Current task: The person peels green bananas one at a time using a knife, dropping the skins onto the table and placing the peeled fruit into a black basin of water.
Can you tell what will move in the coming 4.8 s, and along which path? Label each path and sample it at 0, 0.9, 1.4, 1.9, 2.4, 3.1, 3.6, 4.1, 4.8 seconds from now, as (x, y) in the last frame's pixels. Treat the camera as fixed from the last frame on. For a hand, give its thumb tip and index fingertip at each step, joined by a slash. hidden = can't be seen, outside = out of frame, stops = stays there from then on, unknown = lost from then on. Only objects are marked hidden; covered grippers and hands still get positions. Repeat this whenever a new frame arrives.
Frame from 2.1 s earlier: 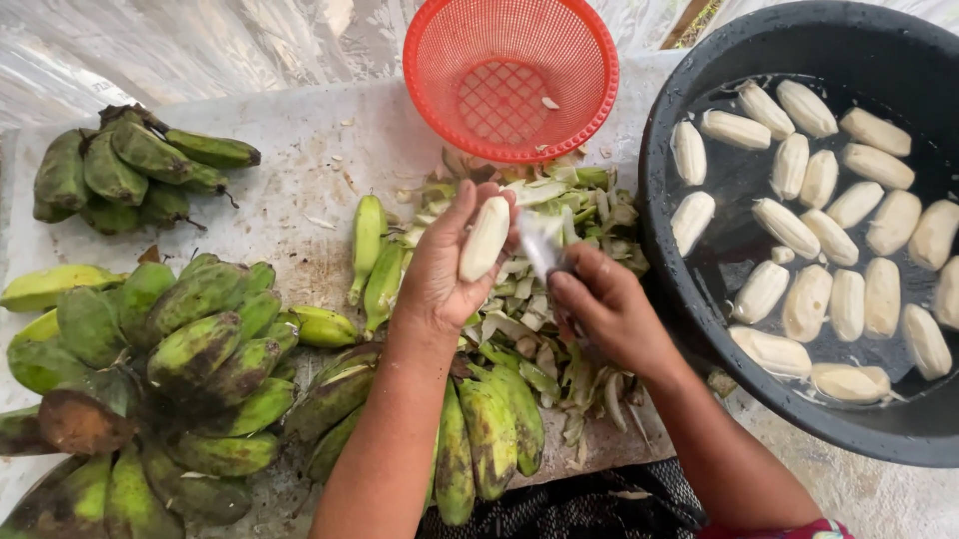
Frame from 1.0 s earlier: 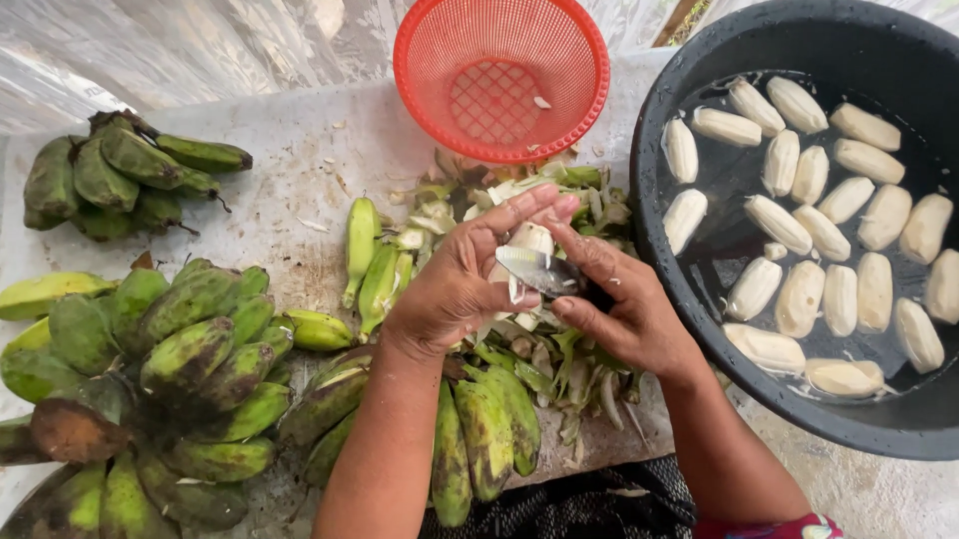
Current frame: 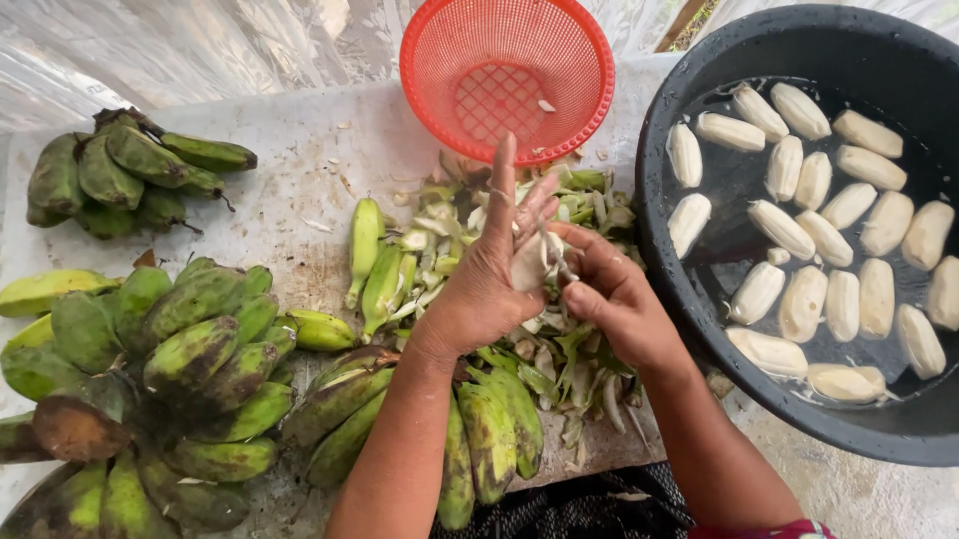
metal knife: (563, 266) (564, 261) (552, 249) (531, 272) (548, 251) (530, 271) (558, 234) (580, 319) (589, 333)
peeled white banana: (532, 260) (506, 247) (495, 233) (496, 229) (494, 231) (495, 220) (501, 226) (530, 216) (754, 217)
short light-green banana: (366, 241) (366, 241) (366, 241) (366, 241) (366, 241) (366, 241) (366, 241) (366, 241) (371, 216)
left hand: (553, 291)/(500, 137) (494, 228)/(485, 167) (484, 195)/(520, 186) (485, 205)/(511, 176) (478, 192)/(514, 185) (476, 204)/(490, 164) (489, 217)/(491, 159) (540, 212)/(527, 154) (378, 201)/(347, 194)
right hand: (568, 288)/(548, 228) (573, 257)/(562, 247) (562, 251)/(555, 239) (548, 282)/(530, 274) (552, 250)/(541, 242) (546, 274)/(530, 262) (565, 242)/(552, 233) (570, 303)/(553, 282) (612, 278)/(553, 257)

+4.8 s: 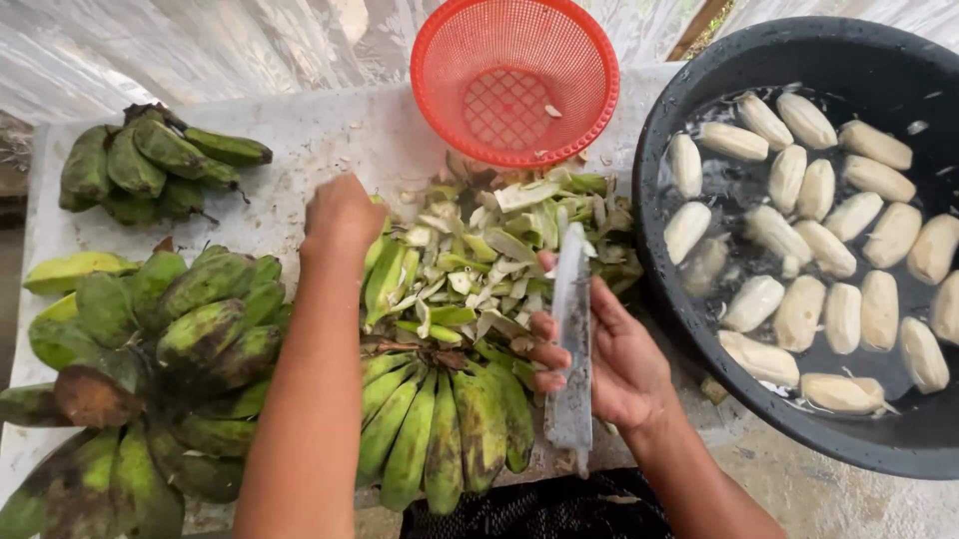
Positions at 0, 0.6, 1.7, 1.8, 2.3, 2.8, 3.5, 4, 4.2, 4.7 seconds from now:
metal knife: (571, 332) (573, 242) (574, 237) (585, 232) (569, 238) (539, 265) (524, 251) (576, 211) (565, 232) (552, 263)
short light-green banana: (376, 222) (510, 203) (531, 232) (528, 232) (467, 201) (491, 199) (521, 213) (503, 200) (499, 212) (467, 206)
left hand: (385, 209)/(357, 202) (515, 241)/(508, 183) (526, 252)/(529, 216) (543, 251)/(533, 218) (447, 184)/(454, 162) (461, 193)/(479, 176) (481, 197)/(519, 200) (502, 207)/(509, 181) (493, 199)/(514, 185) (473, 192)/(471, 174)
right hand: (593, 280)/(539, 260) (577, 274)/(574, 213) (596, 236)/(571, 229) (610, 224)/(580, 236) (574, 263)/(588, 207) (532, 296)/(564, 229) (518, 282)/(546, 205) (592, 227)/(563, 203) (590, 247)/(554, 229) (550, 262)/(616, 181)

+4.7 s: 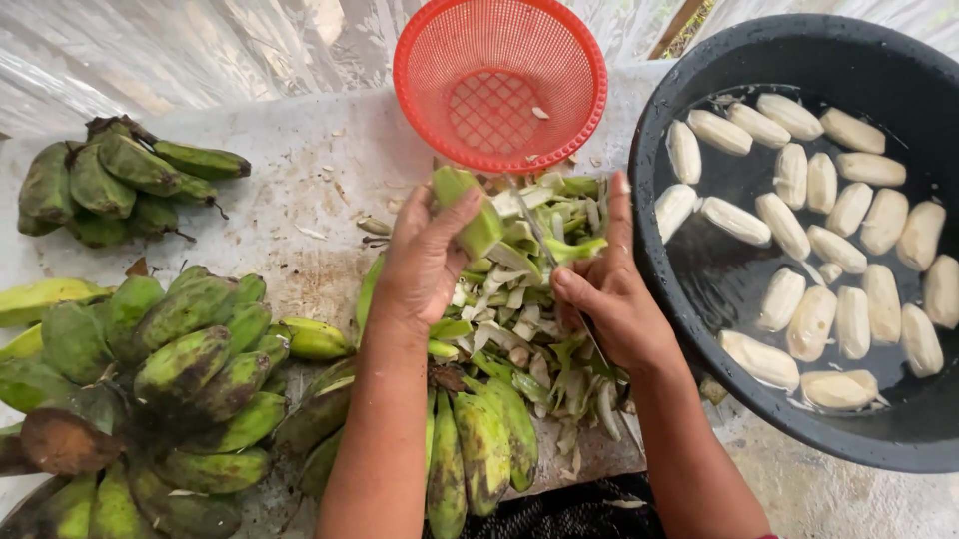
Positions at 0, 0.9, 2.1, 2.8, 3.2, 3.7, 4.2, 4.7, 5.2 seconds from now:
metal knife: (554, 266) (583, 277) (569, 287) (528, 283) (522, 275) (546, 263) (526, 267) (550, 240) (541, 231)
short light-green banana: (468, 211) (457, 216) (488, 219) (500, 219) (503, 218) (505, 220) (498, 215) (506, 210) (531, 207)
left hand: (470, 194)/(464, 173) (483, 235)/(465, 177) (463, 193)/(487, 178) (477, 197)/(502, 183) (480, 201)/(502, 183) (478, 197)/(501, 173) (468, 193)/(493, 169) (472, 192)/(491, 156) (527, 219)/(524, 172)
right hand: (554, 267)/(619, 178) (591, 278)/(598, 210) (584, 301)/(563, 254) (527, 316)/(531, 235) (520, 303)/(526, 238) (555, 278)/(544, 236) (532, 294)/(530, 226) (562, 254)/(535, 236) (552, 260)/(552, 189)

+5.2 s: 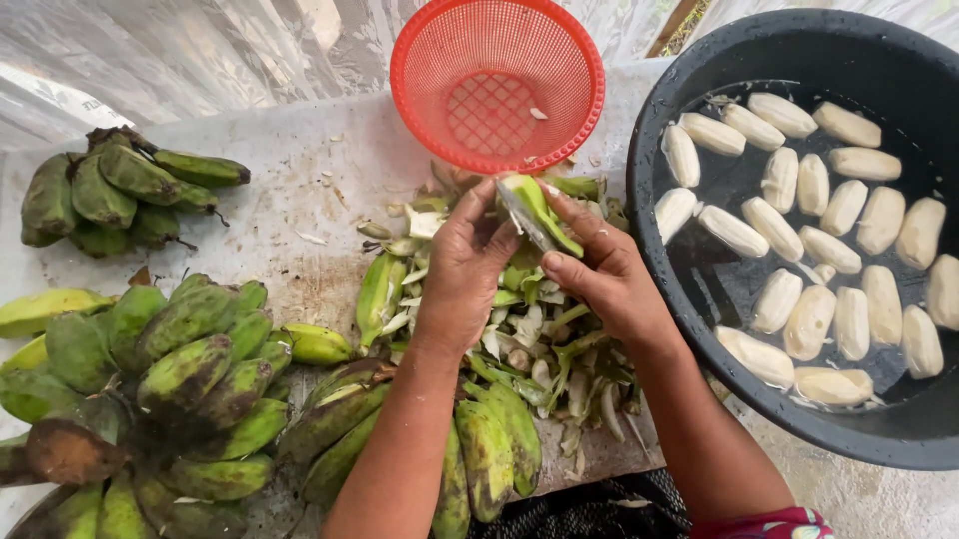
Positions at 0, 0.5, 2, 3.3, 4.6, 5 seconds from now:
metal knife: (535, 232) (557, 222) (514, 261) (528, 251) (553, 248) (561, 241)
short light-green banana: (524, 208) (521, 209) (484, 203) (496, 202) (505, 205) (495, 208)
left hand: (520, 221)/(517, 173) (547, 227)/(520, 169) (460, 194)/(470, 172) (481, 210)/(475, 167) (526, 218)/(517, 185) (483, 203)/(489, 168)
right hand: (547, 261)/(545, 189) (565, 227)/(551, 201) (513, 292)/(523, 211) (538, 280)/(532, 213) (561, 263)/(561, 235) (586, 227)/(555, 225)

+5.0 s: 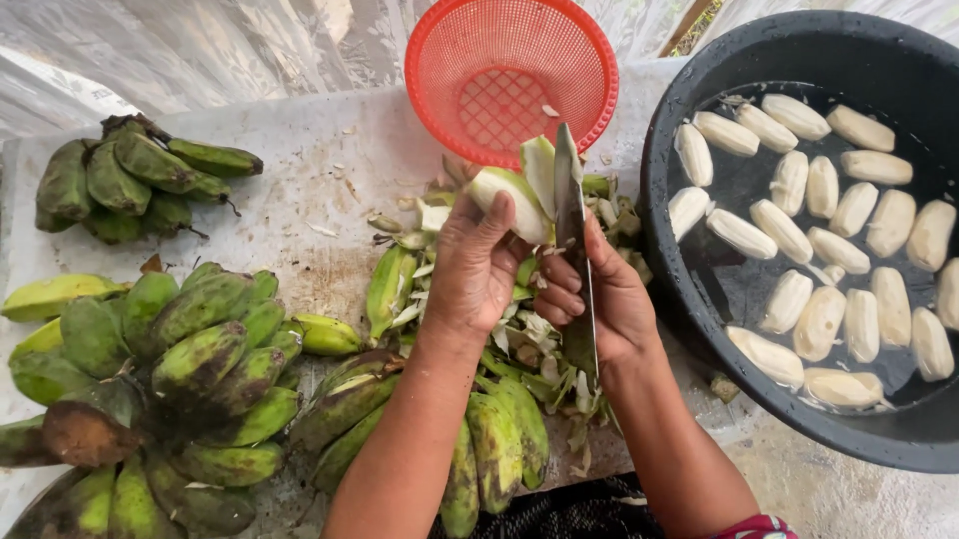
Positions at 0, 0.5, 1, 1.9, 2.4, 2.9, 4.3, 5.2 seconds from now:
metal knife: (574, 240) (580, 261) (578, 252) (578, 242) (539, 264) (540, 275) (548, 245) (590, 271)
short light-green banana: (509, 205) (464, 196) (528, 210) (513, 198) (513, 203) (512, 209) (519, 206) (532, 227)
left hand: (498, 200)/(503, 165) (437, 183)/(458, 170) (560, 239)/(534, 176) (505, 201)/(506, 155) (491, 192)/(503, 169) (491, 195)/(504, 173) (510, 211)/(524, 163) (535, 239)/(547, 186)
right hand: (599, 225)/(568, 223) (605, 247)/(569, 249) (581, 276)/(596, 196) (579, 259)/(584, 197) (539, 295)/(557, 212) (541, 299)/(559, 211) (564, 285)/(563, 215) (615, 260)/(570, 249)

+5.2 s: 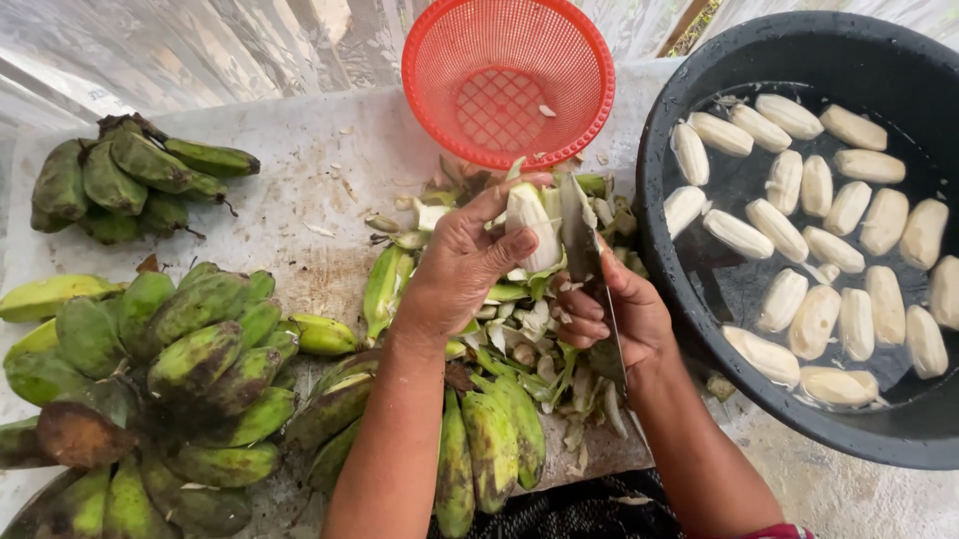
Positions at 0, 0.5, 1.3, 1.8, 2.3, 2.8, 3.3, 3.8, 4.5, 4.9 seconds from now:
metal knife: (589, 269) (577, 283) (529, 258) (581, 254) (543, 255) (558, 236) (554, 253) (593, 240) (532, 254) (545, 226)
short light-green banana: (530, 226) (487, 193) (500, 206) (521, 215) (519, 203) (525, 203) (516, 200) (517, 213) (497, 197) (506, 201)
left hand: (533, 238)/(545, 185) (464, 186)/(477, 154) (477, 195)/(500, 185) (501, 211)/(517, 174) (513, 216)/(512, 165) (507, 217)/(516, 171) (529, 215)/(515, 162) (497, 200)/(521, 167) (473, 193)/(486, 160) (493, 200)/(498, 155)
right hand: (613, 259)/(569, 249) (585, 281)/(559, 232) (535, 284)/(537, 222) (599, 255)/(568, 235) (545, 286)/(552, 209) (570, 268)/(562, 210) (560, 257)/(553, 221) (612, 228)/(561, 245) (527, 283)/(543, 209) (553, 261)/(554, 214)

